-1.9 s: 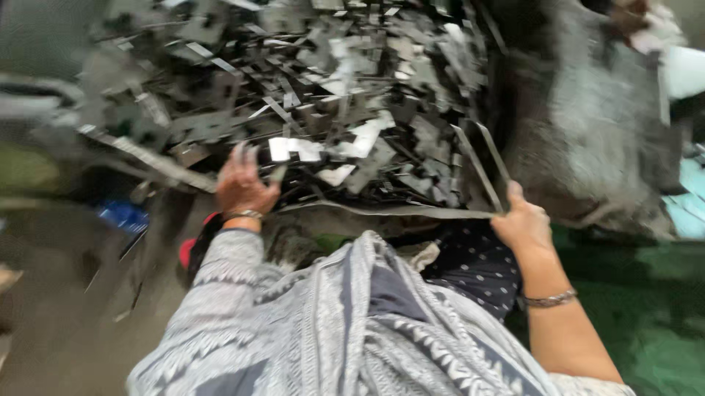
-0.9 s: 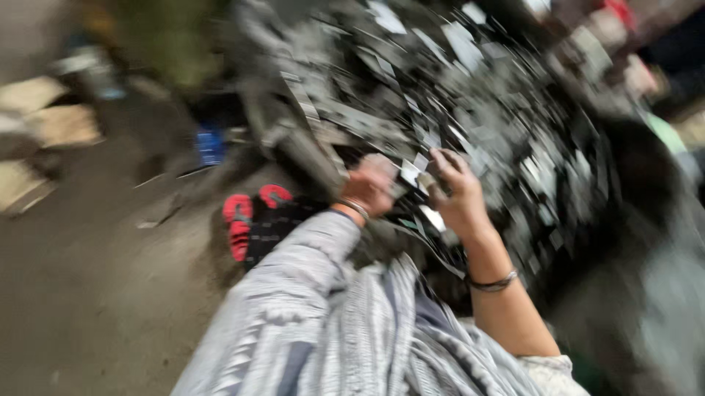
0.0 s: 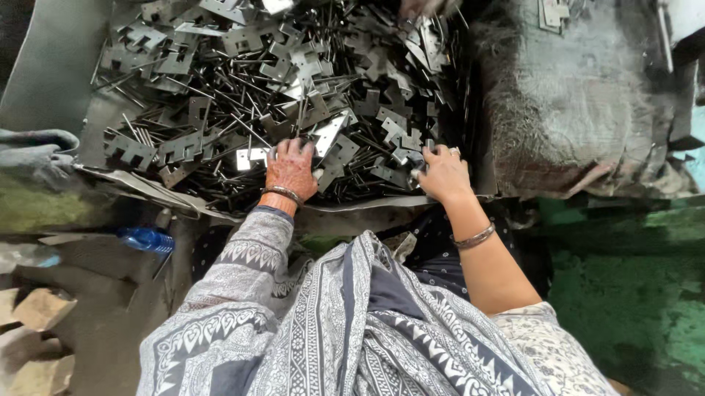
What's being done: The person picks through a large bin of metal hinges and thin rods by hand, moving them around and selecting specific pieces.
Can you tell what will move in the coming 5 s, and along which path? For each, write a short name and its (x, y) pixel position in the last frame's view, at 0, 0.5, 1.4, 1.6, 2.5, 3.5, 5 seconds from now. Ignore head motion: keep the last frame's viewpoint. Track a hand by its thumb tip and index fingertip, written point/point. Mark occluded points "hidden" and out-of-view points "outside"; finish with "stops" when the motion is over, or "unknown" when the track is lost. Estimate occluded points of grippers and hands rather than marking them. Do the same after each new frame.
notched metal hinge leaf: hidden hidden (197, 169) (275, 155) (324, 164) (576, 91) (576, 91)
notched metal hinge leaf: hidden hidden (428, 163) (433, 160) (330, 167) (584, 91) (584, 91)
left hand: (316, 175)/(309, 147) (316, 161)/(311, 150) (145, 126)/(174, 130) (278, 168)/(265, 153) (309, 159)/(328, 153) (277, 141)/(269, 133) (253, 126)/(260, 117)
right hand: (416, 177)/(425, 156) (430, 170)/(428, 163) (432, 166)/(427, 142) (440, 161)/(431, 151) (346, 181)/(341, 143) (448, 124)/(456, 107) (426, 149)/(421, 137)

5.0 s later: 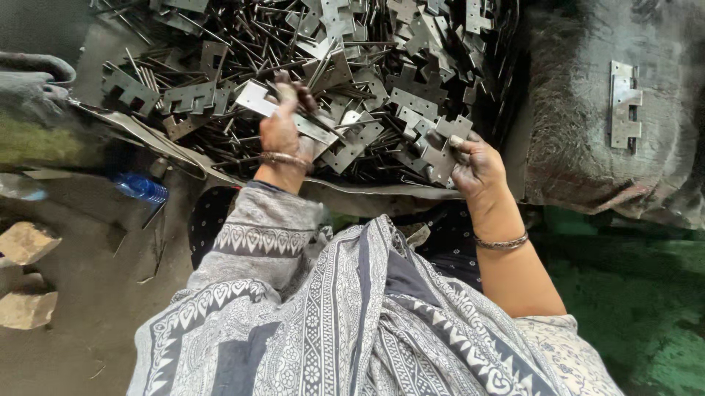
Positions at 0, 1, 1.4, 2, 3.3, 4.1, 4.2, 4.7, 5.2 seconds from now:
notched metal hinge leaf: (284, 112) (667, 64) (615, 112) (615, 112) (615, 112) (615, 112) (615, 112) hidden hidden
notched metal hinge leaf: (446, 148) (669, 66) (622, 113) (622, 113) (622, 113) (622, 113) (622, 113) hidden hidden
notched metal hinge leaf: hidden hidden hidden hidden (320, 98) (406, 134) (451, 130) (634, 71) (606, 104)
notched metal hinge leaf: hidden hidden hidden (410, 117) (445, 139) (412, 138) (454, 132) (635, 74) (613, 106)
notched metal hinge leaf: hidden hidden hidden (325, 131) (325, 131) (325, 131) (330, 130) (348, 126) (309, 80)
left hand: (290, 86)/(297, 79) (328, 158)/(340, 145) (357, 141)/(378, 131) (292, 93)/(287, 75) (310, 101)/(319, 91) (396, 165)/(378, 117) (372, 181)/(362, 122) (310, 148)/(323, 139) (270, 90)/(247, 73)
right hand: (456, 140)/(453, 127) (646, 109)/(683, 67) (468, 122)/(485, 98) (422, 145)/(424, 130) (462, 161)/(454, 134) (414, 165)/(411, 135) (457, 156)/(447, 129) (621, 112)/(643, 85) (413, 149)/(433, 139)

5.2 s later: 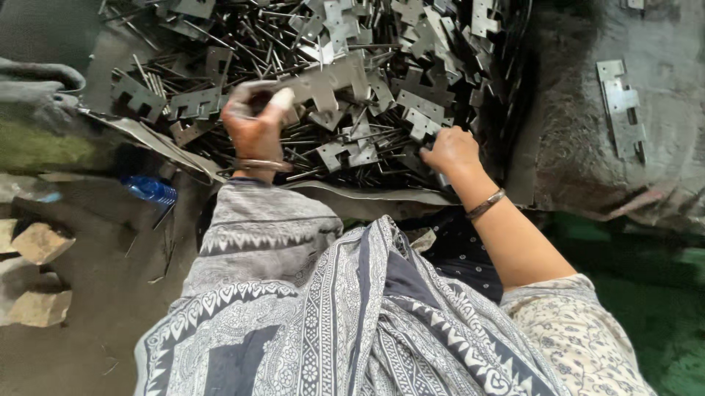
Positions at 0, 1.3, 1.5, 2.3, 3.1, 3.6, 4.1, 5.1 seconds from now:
notched metal hinge leaf: (319, 86) (332, 138) (355, 156) (632, 68) (628, 90) stops
notched metal hinge leaf: (436, 160) (430, 135) (378, 171) (636, 70) (637, 95) stops
notched metal hinge leaf: hidden hidden hidden hidden (359, 114) (400, 146) (373, 148) (630, 85)
notched metal hinge leaf: hidden hidden hidden hidden (444, 130) (469, 125) (417, 134) (632, 87)
left hand: (280, 95)/(258, 78) (340, 127)/(351, 113) (362, 134)/(375, 134) (379, 183)/(378, 172) (344, 131)/(359, 127) (386, 153)/(399, 140) (371, 139)/(383, 122) (376, 138)/(375, 137)
right hand: (421, 153)/(443, 142) (441, 154)/(446, 138) (381, 197)/(387, 165) (625, 102)/(639, 68) (452, 154)/(435, 143) (485, 120)/(495, 111) (424, 138)/(441, 94) (625, 90)/(627, 72)

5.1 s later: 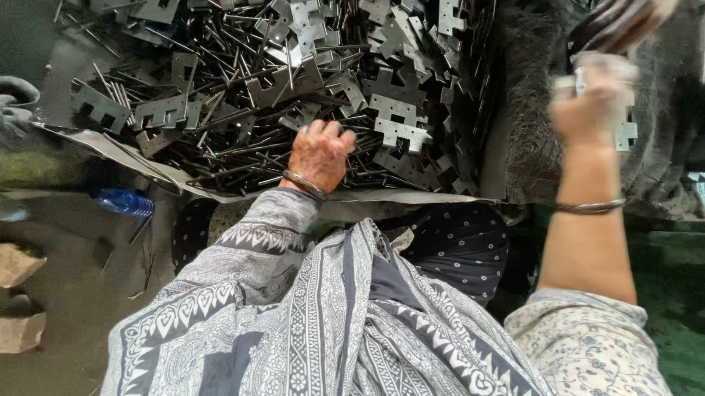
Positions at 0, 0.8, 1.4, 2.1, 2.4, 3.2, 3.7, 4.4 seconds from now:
notched metal hinge leaf: (579, 82) (609, 114) (609, 114) (609, 114) (609, 114) hidden hidden hidden
notched metal hinge leaf: (582, 85) (617, 116) (617, 116) (617, 116) (617, 116) hidden hidden hidden
notched metal hinge leaf: hidden (334, 127) (254, 110) (422, 133) (532, 106) (558, 103) stops
notched metal hinge leaf: hidden (405, 124) (447, 134) (430, 134) (538, 108) (566, 103) stops
notched metal hinge leaf: hidden hidden hidden hidden hidden (344, 146) (245, 83) (312, 115)
notched metal hinge leaf: hidden hidden hidden hidden hidden (428, 132) (412, 129) (425, 150)
left hand: (345, 142)/(343, 141) (332, 137)/(330, 128) (264, 87)/(277, 95) (396, 158)/(380, 145) (397, 168)/(375, 148) (341, 135)/(342, 119) (284, 122)/(268, 71) (333, 127)/(341, 123)
right hand: (579, 85)/(580, 67) (427, 141)/(422, 125) (451, 109)/(453, 99) (442, 149)/(440, 120) (531, 133)/(551, 101) (433, 127)/(445, 119) (431, 134)/(435, 109) (443, 157)/(442, 141)

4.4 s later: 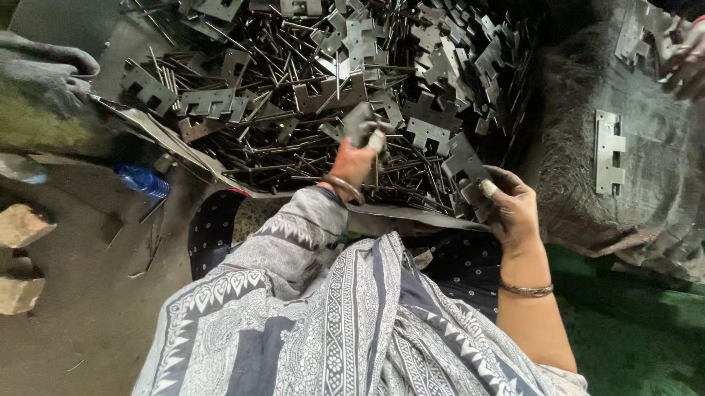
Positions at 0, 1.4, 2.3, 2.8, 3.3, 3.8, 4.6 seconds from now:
notched metal hinge leaf: (359, 125) hidden (625, 163) stops
notched metal hinge leaf: (468, 173) hidden (634, 165) stops
notched metal hinge leaf: hidden hidden (335, 113) (330, 118) (392, 172) (577, 172) (697, 200)
notched metal hinge leaf: hidden hidden (459, 163) (470, 173) (399, 178) (575, 176) (682, 207)
left hand: (381, 138)/(387, 136) (352, 97)/(354, 79) (324, 118)/(326, 114) (345, 115)/(342, 94) (392, 143)/(413, 161) (429, 129)/(446, 95) (454, 120)/(460, 108)
right hand: (484, 182)/(483, 166) (573, 152)/(614, 133) (480, 173)/(474, 164) (477, 168)/(469, 147) (405, 202)/(398, 162) (579, 200)/(577, 170) (678, 230)/(703, 203)

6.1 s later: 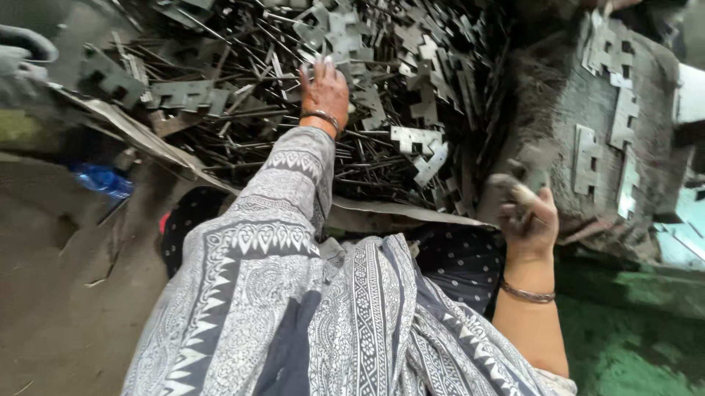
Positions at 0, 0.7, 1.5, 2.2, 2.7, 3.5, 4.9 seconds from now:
notched metal hinge leaf: hidden (282, 97) (280, 128) (327, 167) (269, 121) (484, 144) (581, 166)
notched metal hinge leaf: hidden hidden hidden (444, 172) (458, 172) (488, 150) (588, 168)
left hand: (337, 96)/(333, 71) (321, 50)/(327, 42) (301, 136)/(296, 110) (335, 165)/(333, 162) (281, 106)/(287, 109) (334, 158)/(320, 134) (305, 135)/(301, 91)
right hand: (515, 193)/(527, 163) (380, 146)/(369, 138) (425, 159)/(421, 155) (449, 185)/(453, 174) (455, 178)/(455, 165) (490, 169)/(496, 149) (454, 154)/(460, 143)

